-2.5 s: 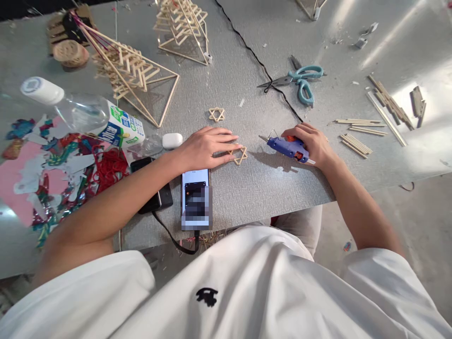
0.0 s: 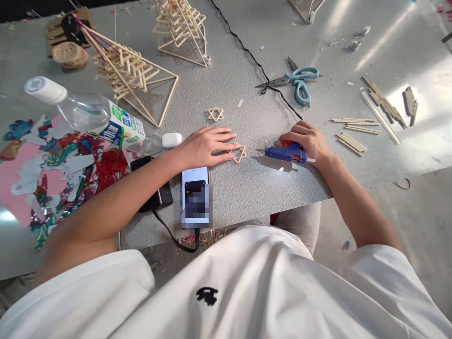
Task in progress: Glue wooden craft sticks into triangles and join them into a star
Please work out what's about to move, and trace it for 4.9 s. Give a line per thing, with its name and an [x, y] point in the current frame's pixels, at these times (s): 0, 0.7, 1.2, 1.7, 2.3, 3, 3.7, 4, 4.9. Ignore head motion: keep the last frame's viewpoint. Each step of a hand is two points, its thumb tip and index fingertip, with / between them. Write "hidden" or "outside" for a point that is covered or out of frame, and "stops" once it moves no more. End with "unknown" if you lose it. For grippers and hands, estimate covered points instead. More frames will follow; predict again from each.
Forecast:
blue hot glue gun: [287, 153] [279, 147] [276, 151] stops
right hand: [279, 147]/[278, 144] [273, 132]/[273, 131] [272, 136]/[269, 132] [268, 136]/[270, 133] stops

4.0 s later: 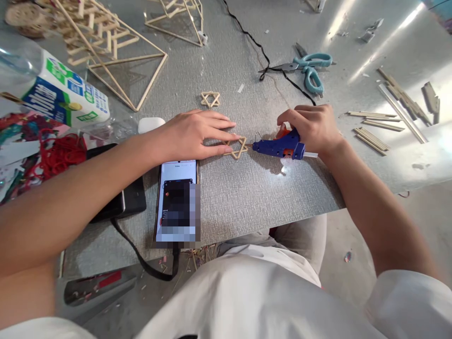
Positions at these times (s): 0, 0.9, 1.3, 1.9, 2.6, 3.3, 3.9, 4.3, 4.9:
blue hot glue gun: [282, 146] [281, 146] [281, 146] [283, 149] [280, 151] stops
right hand: [275, 129]/[277, 126] [274, 128]/[278, 127] [276, 127]/[276, 125] [276, 131]/[276, 128] [271, 131]/[275, 133] [272, 131]/[279, 134] [272, 131]/[279, 134] [269, 134]/[275, 137] [270, 131]/[275, 135]

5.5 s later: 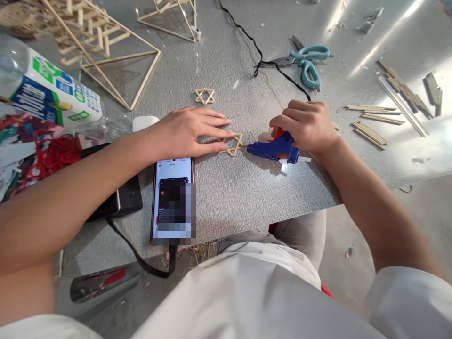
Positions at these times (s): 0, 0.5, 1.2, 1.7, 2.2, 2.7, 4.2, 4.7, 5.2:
blue hot glue gun: [278, 148] [277, 148] [275, 152] [276, 151] [303, 127] [281, 145] [277, 147] stops
right hand: [273, 122]/[274, 129] [270, 123]/[273, 130] [269, 127]/[270, 131] [267, 126]/[272, 133] [286, 109]/[288, 114] [270, 127]/[275, 129] [269, 128]/[277, 134] [270, 126]/[274, 133] [269, 125]/[270, 129]

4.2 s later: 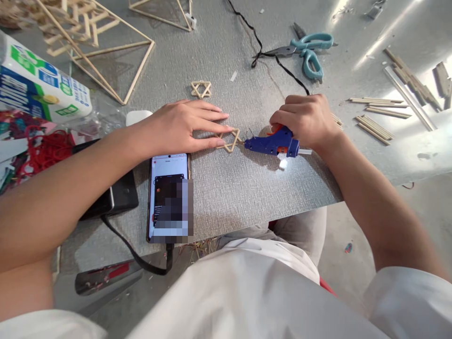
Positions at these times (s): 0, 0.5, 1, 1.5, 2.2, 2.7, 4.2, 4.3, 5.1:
right hand: [268, 122]/[277, 129] [269, 121]/[274, 128] [268, 119]/[270, 124] [269, 118]/[268, 122] [267, 122]/[267, 127] [268, 120]/[267, 125] [273, 116]/[273, 119] stops

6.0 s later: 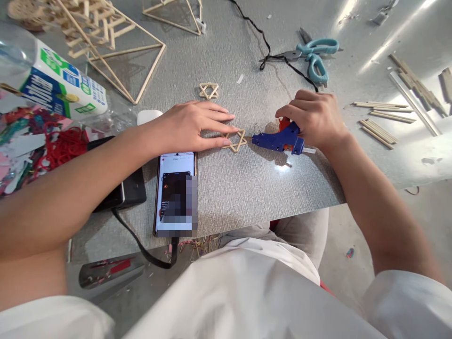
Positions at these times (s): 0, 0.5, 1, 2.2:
blue hot glue gun: [282, 139] [287, 133] [296, 124] [303, 117]
left hand: [229, 141]/[238, 134] [229, 142]/[239, 135] [229, 141]/[238, 135] [220, 148]/[250, 113]
right hand: [274, 120]/[277, 123] [281, 115]/[282, 117] [287, 112]/[293, 109] [300, 113]/[295, 107]

